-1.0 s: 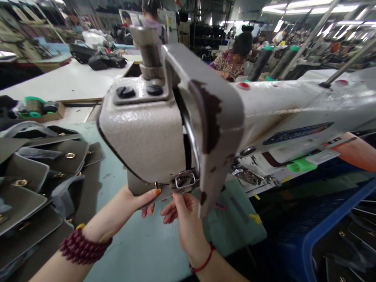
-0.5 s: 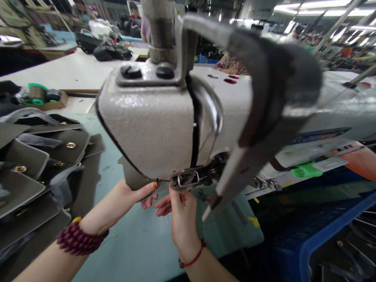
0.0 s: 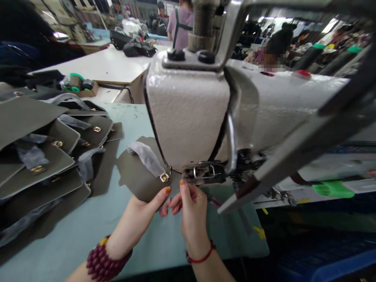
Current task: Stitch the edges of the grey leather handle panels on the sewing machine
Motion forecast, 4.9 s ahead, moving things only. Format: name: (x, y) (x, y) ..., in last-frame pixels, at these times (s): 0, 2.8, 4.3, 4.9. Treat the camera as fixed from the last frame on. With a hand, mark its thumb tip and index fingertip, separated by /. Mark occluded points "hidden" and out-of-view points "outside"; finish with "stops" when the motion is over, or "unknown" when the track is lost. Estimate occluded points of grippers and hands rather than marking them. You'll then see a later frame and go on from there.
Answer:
grey leather panel with plastic-wrapped handle: (147, 168) (159, 197) (141, 194) (142, 195)
left hand: (170, 190)/(166, 205) (168, 211)/(165, 189) (173, 192)/(172, 180) (172, 188)/(171, 181)
right hand: (182, 182)/(175, 202) (210, 199)/(202, 195) (188, 186)/(181, 195) (198, 197)/(186, 206)

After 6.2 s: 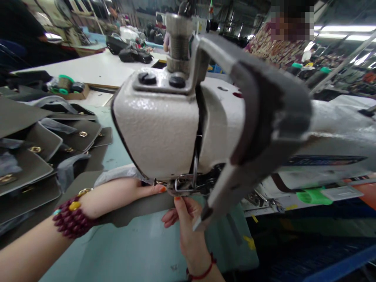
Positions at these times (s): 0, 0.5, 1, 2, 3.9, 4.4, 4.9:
grey leather panel with plastic-wrapped handle: (130, 205) (137, 187) (139, 197) (133, 200) (133, 217) (157, 242) (171, 249)
right hand: (177, 194)/(167, 211) (176, 188)/(170, 213) (176, 188)/(173, 210) (177, 192)/(171, 210) (163, 189)/(158, 208) (173, 195)/(172, 212) (174, 222)/(171, 234)

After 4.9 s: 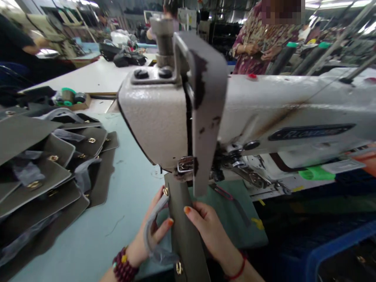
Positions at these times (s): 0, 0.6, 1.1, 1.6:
grey leather panel with plastic-wrapped handle: (184, 231) (183, 235) (178, 216) (175, 206)
left hand: (170, 211)/(167, 188) (183, 204)/(182, 197) (179, 185)/(179, 179) (177, 171)/(180, 167)
right hand: (184, 207)/(183, 219) (189, 214)/(187, 228) (186, 196)/(185, 210) (182, 182)/(181, 195)

